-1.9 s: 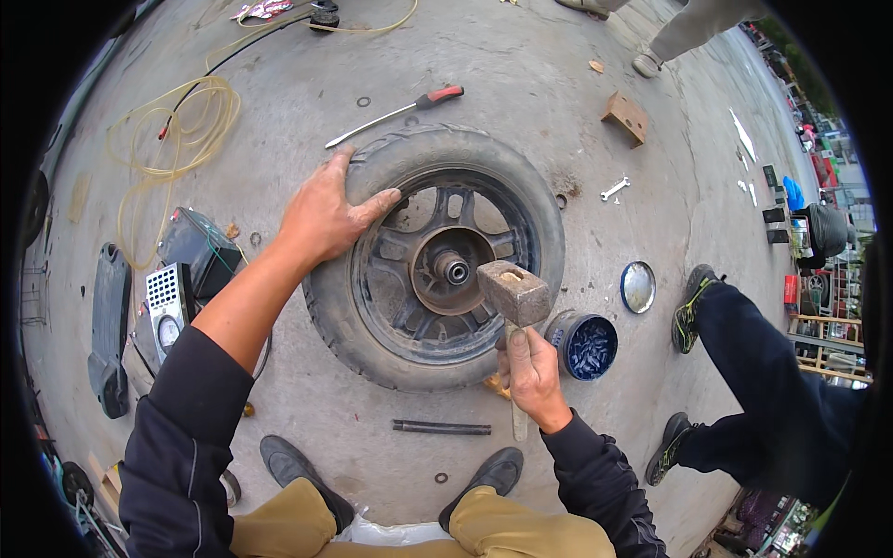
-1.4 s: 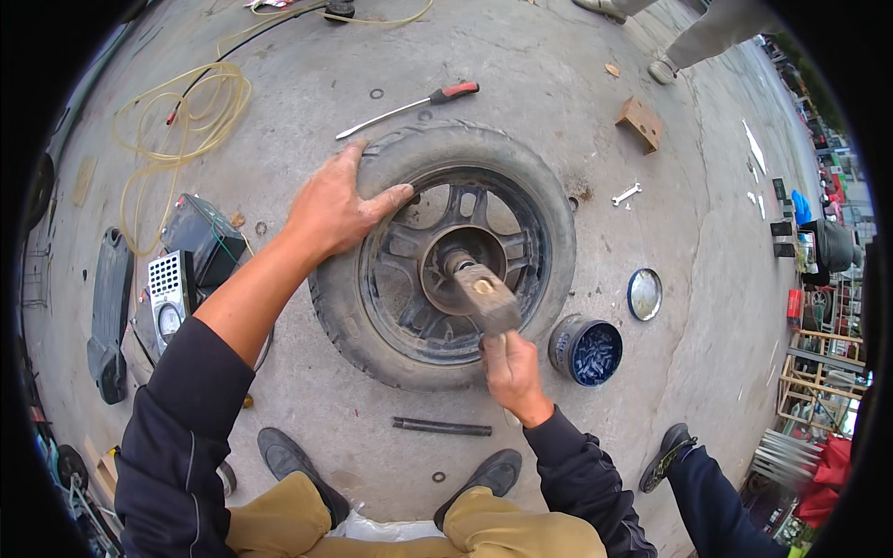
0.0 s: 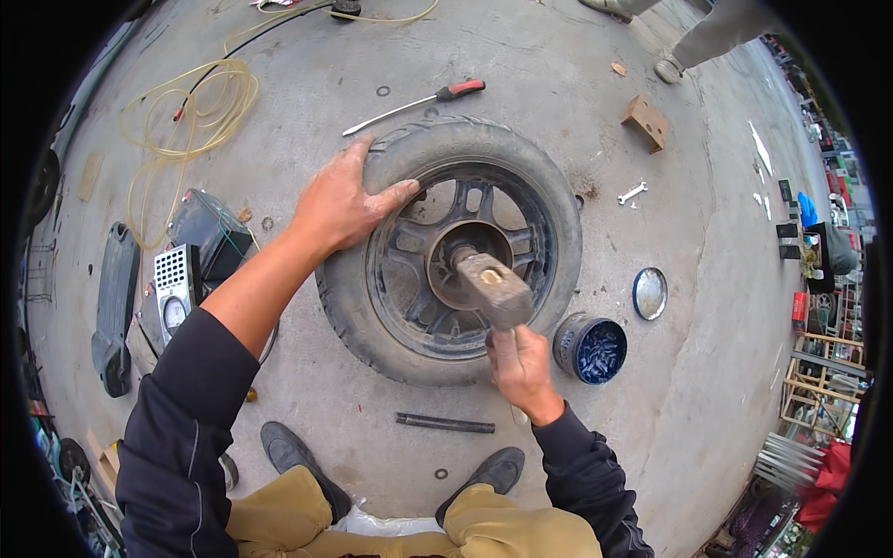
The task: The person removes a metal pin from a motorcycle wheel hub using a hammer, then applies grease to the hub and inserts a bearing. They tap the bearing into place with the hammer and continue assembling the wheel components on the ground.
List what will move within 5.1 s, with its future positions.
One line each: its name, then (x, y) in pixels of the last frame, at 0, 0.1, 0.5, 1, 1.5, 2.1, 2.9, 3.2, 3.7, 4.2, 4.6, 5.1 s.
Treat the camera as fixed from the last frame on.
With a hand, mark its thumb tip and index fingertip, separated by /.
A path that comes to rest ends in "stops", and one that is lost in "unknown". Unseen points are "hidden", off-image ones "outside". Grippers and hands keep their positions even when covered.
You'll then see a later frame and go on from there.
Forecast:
motorcycle wheel with tire: (449, 251) (450, 253) (450, 253) (450, 250) (451, 250) (452, 248) (452, 246) (452, 247) (456, 247) (454, 248) (473, 270) (490, 286)
wooden-handled hammer: (502, 324) (508, 300) (527, 332) (510, 315) (501, 327) (521, 296) (525, 304) (535, 317) (505, 300) (603, 444) (574, 446) (594, 472)
left hand: (412, 185)/(365, 136) (411, 186)/(365, 138) (408, 185)/(363, 139) (409, 185)/(363, 138) (409, 184)/(361, 138) (411, 186)/(363, 138) (411, 184)/(361, 138) (410, 182)/(359, 136) (412, 183)/(362, 138) (394, 184)/(353, 134) (390, 253)/(337, 173) (443, 339)/(348, 226)
right hand: (493, 326)/(491, 339) (513, 304)/(497, 329) (513, 325)/(499, 341) (500, 314)/(491, 334) (497, 327)/(491, 347) (531, 296)/(505, 326) (516, 293)/(500, 322) (533, 312)/(508, 333) (503, 308)/(496, 335) (595, 438)/(583, 451) (562, 446)/(567, 458) (581, 495)/(591, 500)

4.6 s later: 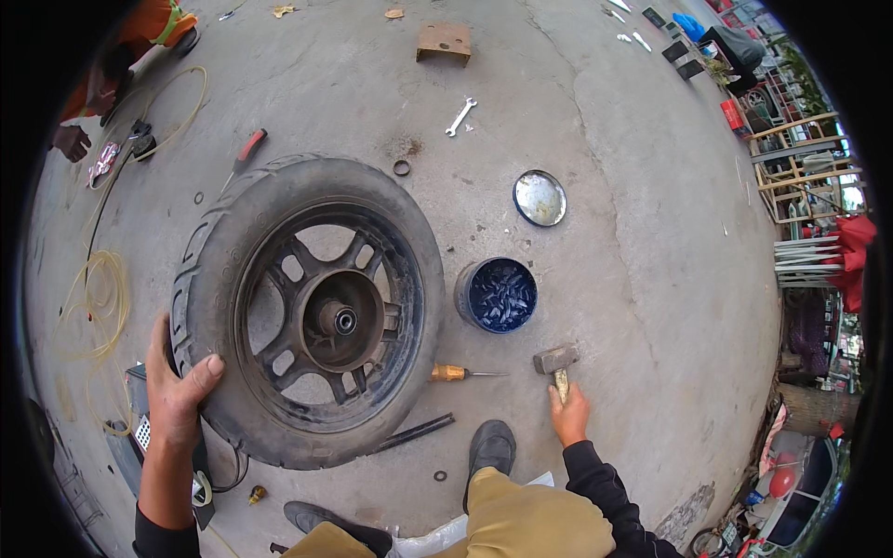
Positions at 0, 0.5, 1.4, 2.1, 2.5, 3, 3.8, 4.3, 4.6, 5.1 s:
motorcycle wheel with tire: (310, 312) (290, 336) (227, 448) (221, 431) (220, 426) (221, 427) (222, 436) (233, 421) (205, 391) hidden
wooden-handled hammer: (561, 382) (590, 400) (572, 396) (572, 396) (572, 396) (572, 396) (586, 403) (663, 365) (736, 290) outside
blue grease tub lid: (540, 198) (540, 198) (540, 198) (564, 278) (510, 302) (498, 292) (501, 293) (501, 293) (501, 293) hidden
left hand: (214, 360)/(179, 311) (263, 408)/(190, 355) (208, 540)/(134, 464) (190, 527)/(119, 447) (180, 509)/(112, 431) (183, 511)/(113, 432) (196, 521)/(123, 439) (249, 509)/(171, 431) (226, 517)/(159, 435) unknown
right hand: (550, 387)/(563, 395) (591, 427)/(606, 426) (579, 315)/(584, 299) (585, 289)/(594, 282) (537, 299)/(548, 286) (480, 337)/(505, 258) (577, 422)/(590, 424) (656, 408)/(673, 400) (735, 356)/(745, 349) outside/(626, 1)

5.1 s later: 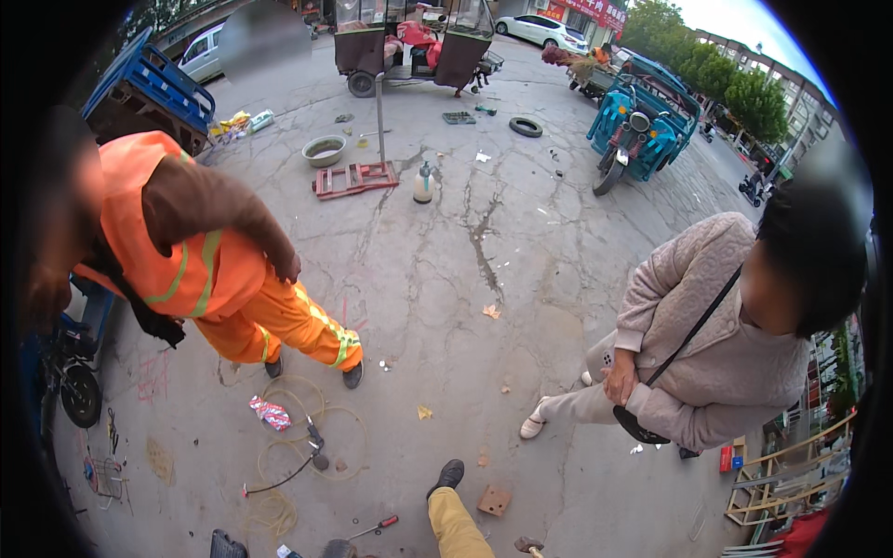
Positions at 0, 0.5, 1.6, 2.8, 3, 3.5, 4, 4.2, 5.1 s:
motorcycle wheel with tire: (339, 550) (371, 402) (510, 206) (536, 144) (535, 132) (530, 99) (524, 85) (518, 87) (504, 92)
wooden-handled hammer: (533, 550) (517, 369) (610, 291) (611, 169) (597, 135) (586, 110) (557, 81) (543, 81) (512, 93)
left hand: outside (361, 455)/(331, 434) (510, 209)/(491, 189) (544, 145)/(522, 138) (541, 132)/(521, 126) (535, 100)/(518, 95) (528, 85)/(515, 83) (521, 86)/(509, 85) (505, 85)/(498, 87)
right hand: outside (511, 389)/(525, 396) (601, 302)/(603, 314) (611, 181)/(616, 190) (596, 143)/(602, 150) (587, 117)/(593, 124) (561, 89)/(563, 90) (547, 89)/(549, 89) (501, 100)/(499, 99)

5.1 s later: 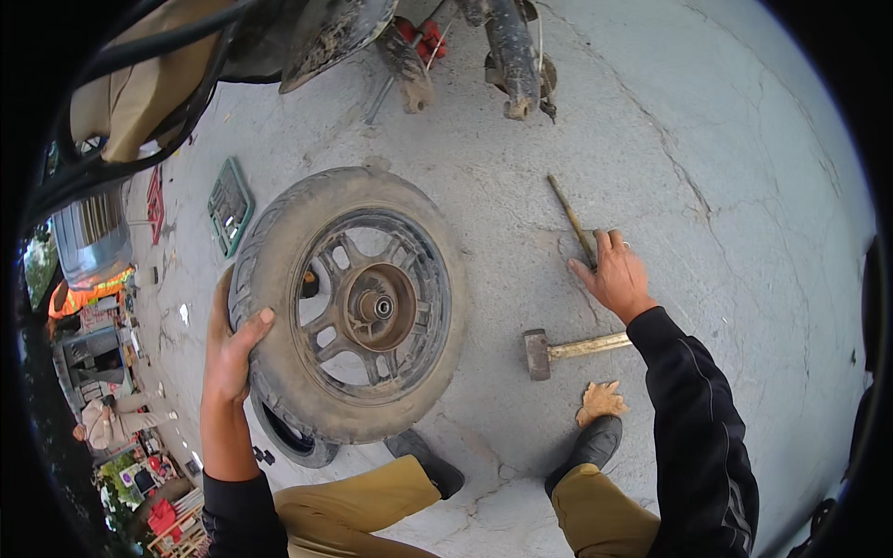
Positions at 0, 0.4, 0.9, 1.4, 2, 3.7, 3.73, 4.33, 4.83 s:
motorcycle wheel with tire: (352, 306) (352, 309) (348, 304) (347, 309) (392, 350) (451, 342) (450, 342) (452, 340) (424, 345)
long metal axle bolt: (572, 222) (514, 263) (471, 299) (442, 294) (511, 252) (379, 383) (376, 386) (404, 379) (435, 339)
left hand: (266, 313)/(238, 271) (258, 308)/(251, 286) (242, 296)/(230, 290) (235, 310)/(242, 300) (305, 401)/(323, 389) (403, 391)/(394, 395) (403, 392)/(395, 395) (402, 388)/(398, 391) (359, 385)/(357, 383)
right hand: (582, 266)/(601, 247) (553, 295)/(557, 286) (506, 314)/(508, 301) (479, 308)/(491, 295) (505, 275)/(516, 295) (415, 379)/(411, 367) (414, 381)/(409, 369) (435, 375)/(434, 364) (610, 363)/(635, 344)

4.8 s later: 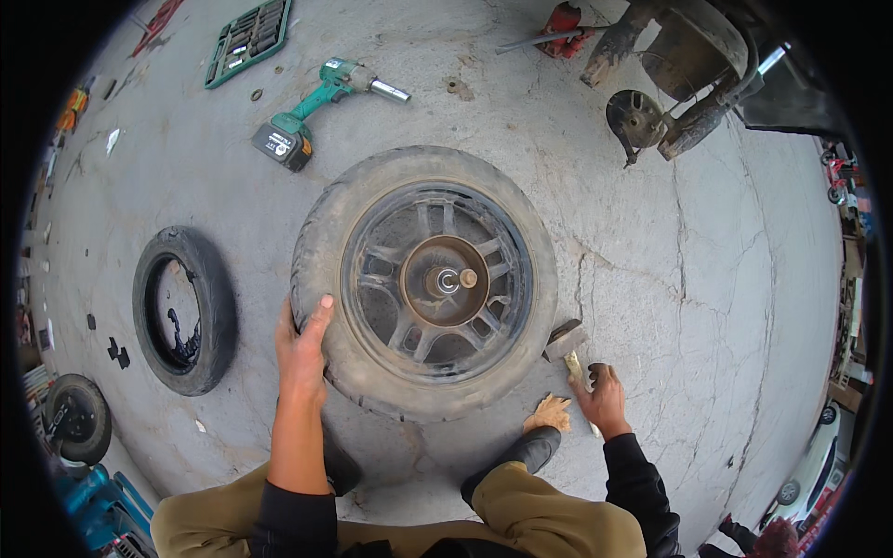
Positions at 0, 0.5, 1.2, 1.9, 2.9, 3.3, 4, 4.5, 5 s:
motorcycle wheel with tire: (424, 283) (469, 276) (493, 277) (488, 274) (629, 303) (636, 300) (631, 284) (568, 385) (553, 381)
wooden-handled hammer: (575, 367) (647, 355) (595, 327) (653, 331) (649, 390) (649, 390) (627, 381) (621, 378) (666, 334)
long metal axle bolt: (459, 280) (508, 263) (525, 273) (528, 267) (558, 303) (561, 305) (631, 338) (636, 332) (629, 335)
left hand: (329, 298)/(300, 298) (383, 257)/(302, 199) (440, 233)/(346, 154) (424, 232)/(331, 164) (606, 360)/(562, 155) (619, 359)/(572, 152) (547, 358)/(579, 141) (436, 352)/(624, 245) (423, 352)/(595, 250)
right hand: (569, 378)/(592, 370) (623, 367)/(599, 373) (586, 336)/(554, 351) (621, 343)/(581, 361) (552, 321)/(567, 300) (555, 320)/(570, 305) (611, 377)/(627, 379) (599, 381)/(597, 386) (640, 353)/(647, 342)

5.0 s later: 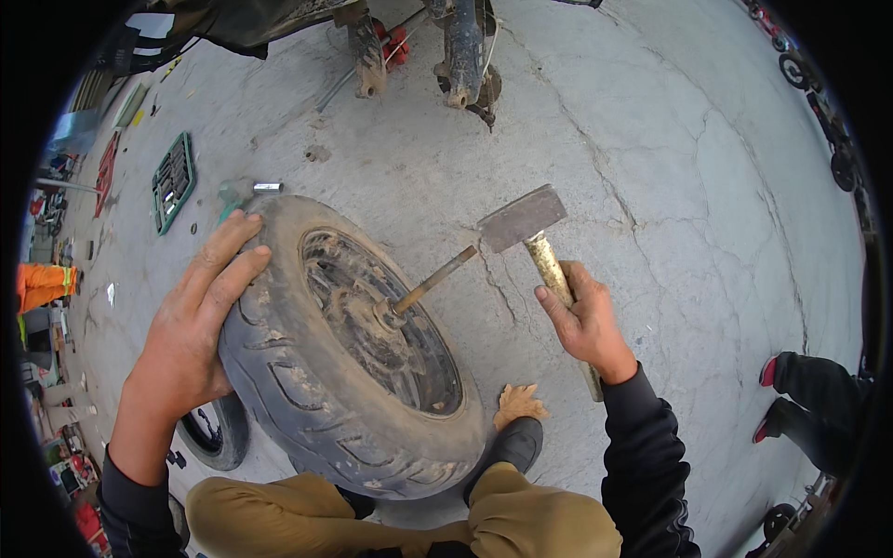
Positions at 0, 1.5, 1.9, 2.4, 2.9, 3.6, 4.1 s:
motorcycle wheel with tire: (354, 346) (403, 236) (402, 234) (420, 228) (388, 220) (294, 373) (298, 366)
wooden-handled hammer: (543, 258) (567, 312) stops
long metal axle bolt: (434, 280) (413, 312) (412, 321) (422, 341) (469, 408) (441, 320) (382, 366)
left hand: (258, 351)/(269, 248) (330, 271)/(268, 171) (332, 267)/(271, 163) (357, 244)/(307, 135) (303, 242)/(260, 152) (215, 407)/(180, 376) (208, 365)/(185, 348)
right hand: (541, 290)/(553, 276) (439, 340)/(429, 347) (414, 345)/(407, 387) (422, 387)/(422, 424) (508, 425)/(517, 429) (487, 347)/(492, 332) (419, 379)/(427, 367)

